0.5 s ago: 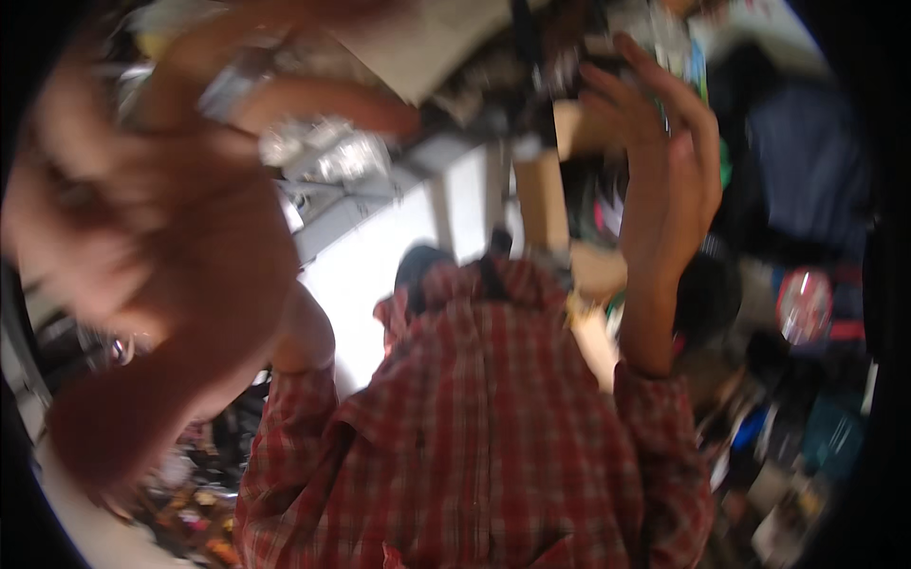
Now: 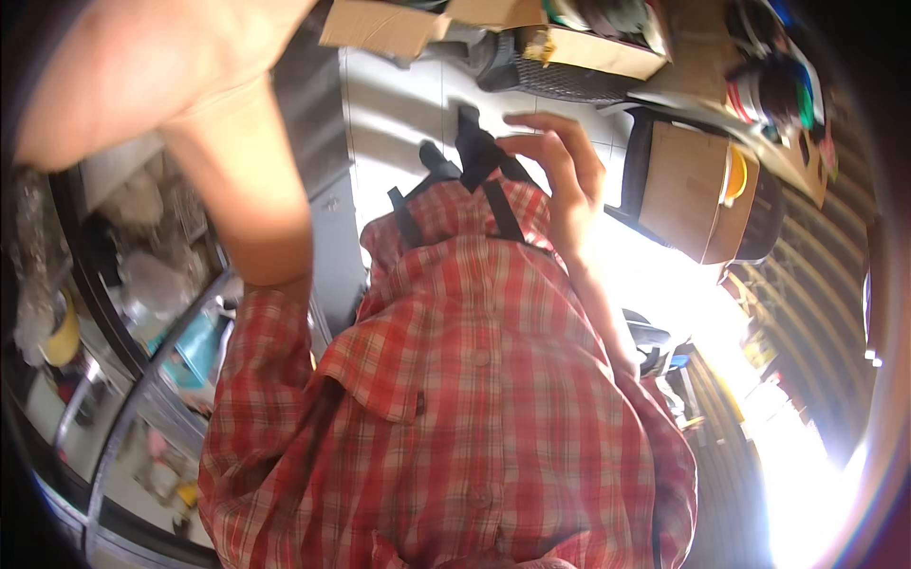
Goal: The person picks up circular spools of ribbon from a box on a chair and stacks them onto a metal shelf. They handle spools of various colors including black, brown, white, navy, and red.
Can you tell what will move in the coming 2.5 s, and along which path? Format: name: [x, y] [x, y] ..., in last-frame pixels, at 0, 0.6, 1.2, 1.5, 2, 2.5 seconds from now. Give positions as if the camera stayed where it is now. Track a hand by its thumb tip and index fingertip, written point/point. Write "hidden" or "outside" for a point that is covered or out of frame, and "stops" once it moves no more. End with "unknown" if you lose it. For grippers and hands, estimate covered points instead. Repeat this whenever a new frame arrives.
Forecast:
open cardboard box of ribbon spools: [697, 193] [697, 193] [697, 193] [697, 193] [696, 188] [677, 178]
right hand: [551, 132]/[524, 122] [720, 293]/[716, 273] [719, 280]/[712, 269] [717, 265]/[710, 254] [694, 233]/[687, 230] [681, 224]/[667, 227]

